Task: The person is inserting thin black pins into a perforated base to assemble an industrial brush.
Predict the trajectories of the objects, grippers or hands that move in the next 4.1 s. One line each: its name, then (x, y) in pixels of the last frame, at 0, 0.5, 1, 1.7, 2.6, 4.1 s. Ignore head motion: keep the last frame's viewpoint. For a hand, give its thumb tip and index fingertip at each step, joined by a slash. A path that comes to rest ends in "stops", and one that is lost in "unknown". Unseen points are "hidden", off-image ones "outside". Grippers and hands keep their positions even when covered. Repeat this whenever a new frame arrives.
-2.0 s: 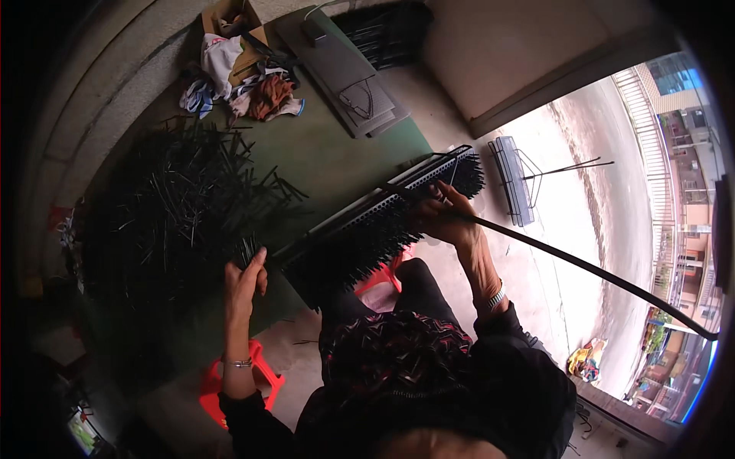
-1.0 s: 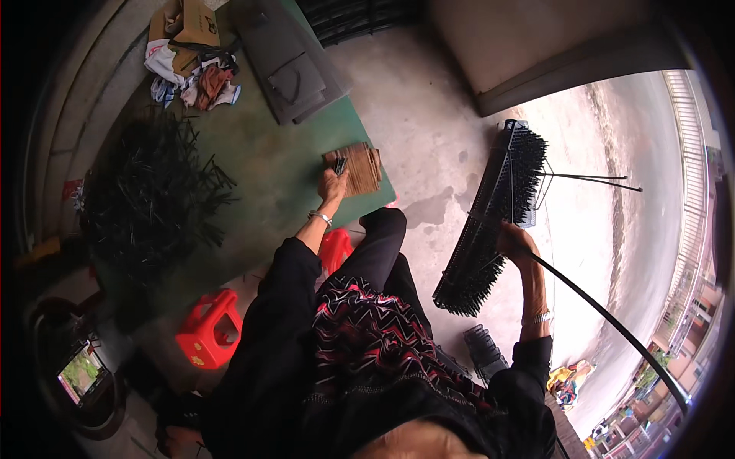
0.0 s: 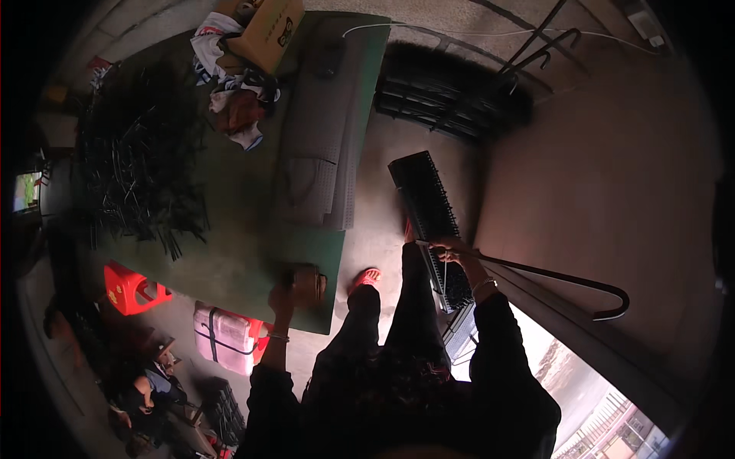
black bristled brush with hooked handle: (432, 224) (428, 166) (422, 150) hidden hidden hidden
perforated brush base with hooked handle: (462, 335) (462, 335) (462, 335) hidden hidden (453, 352)
bundle of thin black pins: (285, 282) (276, 309) (272, 324) (289, 298) (320, 361) (341, 419)
left hand: (291, 284)/(282, 281) (284, 309)/(275, 304) (281, 322)/(271, 322) (295, 282)/(289, 275) (319, 360)/(330, 349) (348, 414)/(351, 413)
right hand: (438, 247)/(434, 248) (432, 191)/(434, 191) (434, 171)/(436, 173) (448, 191)/(449, 195) (350, 304)/(349, 300) (527, 400)/(524, 394)

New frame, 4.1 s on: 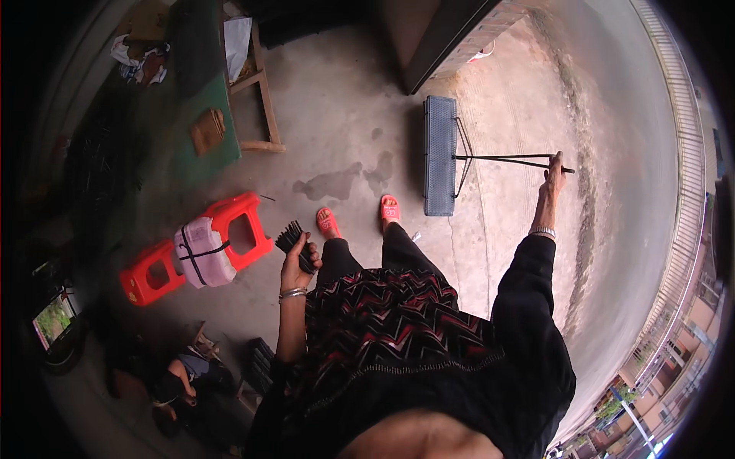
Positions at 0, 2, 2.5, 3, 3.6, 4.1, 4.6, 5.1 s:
perforated brush base with hooked handle: (439, 156) hidden hidden (205, 134) (240, 121) (238, 137) (200, 153) (186, 149)
bundle of thin black pins: (295, 246) (292, 304) (314, 311) (252, 330) (149, 234) (142, 225) (147, 196) (139, 191)
left hand: (300, 233)/(306, 234) (284, 299)/(288, 298) (305, 308)/(311, 306) (241, 307)/(244, 302) (146, 232)/(151, 228) (143, 215)/(147, 218) (150, 195)/(153, 202) (141, 193)/(144, 194)

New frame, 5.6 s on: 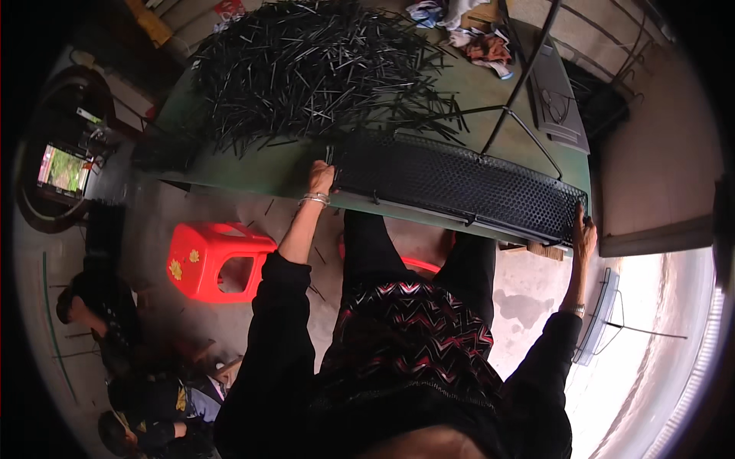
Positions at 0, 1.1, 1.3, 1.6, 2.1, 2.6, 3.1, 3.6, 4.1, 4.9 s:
bundle of thin black pins: (330, 161) (423, 185) (465, 206) (490, 217) (514, 224) (508, 224) (506, 235) (513, 229) (522, 233) (525, 233)
left hand: (331, 166)/(330, 172) (440, 181)/(443, 192) (484, 208)/(487, 219) (508, 219)/(508, 230) (529, 230)/(529, 237) (527, 225)/(527, 232) (519, 237)/(523, 243) (528, 231)/(530, 239) (538, 232)/(539, 241) (540, 232)/(542, 239)
right hand: (578, 205)/(582, 218) (499, 180)/(494, 168) (492, 194)/(493, 188) (519, 206)/(516, 211) (544, 215)/(540, 216) (597, 219)/(596, 218) (603, 194)/(602, 194) (588, 187)/(588, 186) (587, 181)/(587, 182) (586, 190)/(589, 193)

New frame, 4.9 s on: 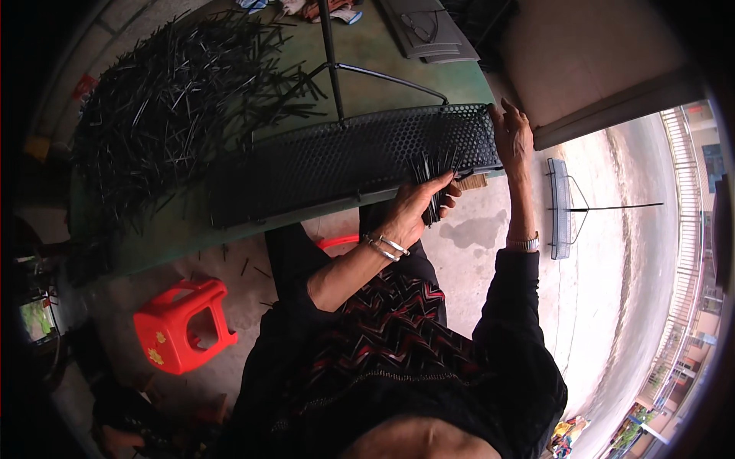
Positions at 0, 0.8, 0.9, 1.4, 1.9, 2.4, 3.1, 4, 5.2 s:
right hand: (492, 107)/(498, 108) (513, 108)/(509, 106) (510, 108)/(507, 106) (472, 142)/(470, 144) (516, 119)/(512, 119) (511, 105)/(507, 103) (491, 101)/(492, 96) (529, 116)/(528, 116) (469, 155)/(468, 159)

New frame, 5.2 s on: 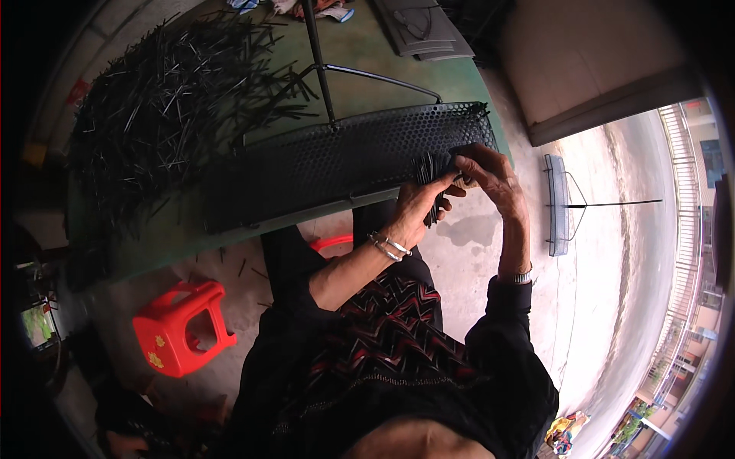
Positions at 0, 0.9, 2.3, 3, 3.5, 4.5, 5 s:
bundle of thin black pins: (431, 179) (435, 180) (424, 192) (430, 190) (423, 188) (419, 192) (424, 195)
left hand: (453, 170)/(458, 179) (456, 178)/(456, 188) (446, 187)/(449, 196) (452, 186)/(458, 194) (444, 182)/(450, 188) (431, 188)/(438, 193) (441, 189)/(446, 195)
right hand: (464, 155)/(463, 159) (467, 163)/(461, 161) (506, 100)/(503, 94) (464, 162)/(458, 159) (478, 155)/(470, 156) (495, 107)/(494, 108) (496, 101)/(496, 103)

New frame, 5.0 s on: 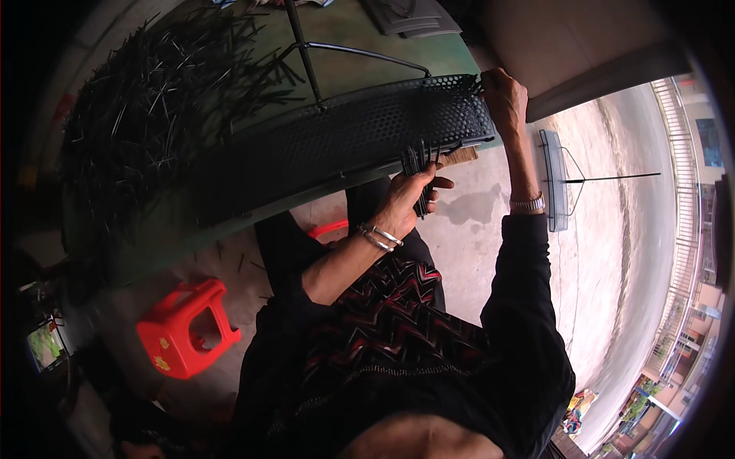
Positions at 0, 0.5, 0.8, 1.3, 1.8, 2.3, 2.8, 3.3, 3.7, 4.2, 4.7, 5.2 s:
bundle of thin black pins: (418, 171) (416, 169) (415, 172) (455, 173) (439, 155) (434, 156) (431, 159) (426, 162) (401, 161) (407, 166) (400, 163) (409, 170)
left hand: (435, 164)/(441, 170) (432, 165)/(438, 171) (432, 167)/(438, 173) (452, 189)/(458, 188) (454, 167)/(454, 170) (450, 169)/(444, 176) (447, 170)/(443, 177) (440, 170)/(442, 175) (414, 163)/(418, 173) (431, 162)/(439, 166) (425, 153)/(432, 158) (422, 160)/(432, 162)
right hand: (486, 73)/(486, 76) (488, 80)/(489, 81) (487, 84)/(492, 85) (302, 154)/(282, 130) (252, 235)/(243, 221) (263, 234)/(258, 223) (261, 236)/(258, 226) (263, 231)/(259, 221) (397, 103)/(399, 93) (437, 143)/(440, 152) (479, 111)/(475, 111) (487, 73)/(484, 70)

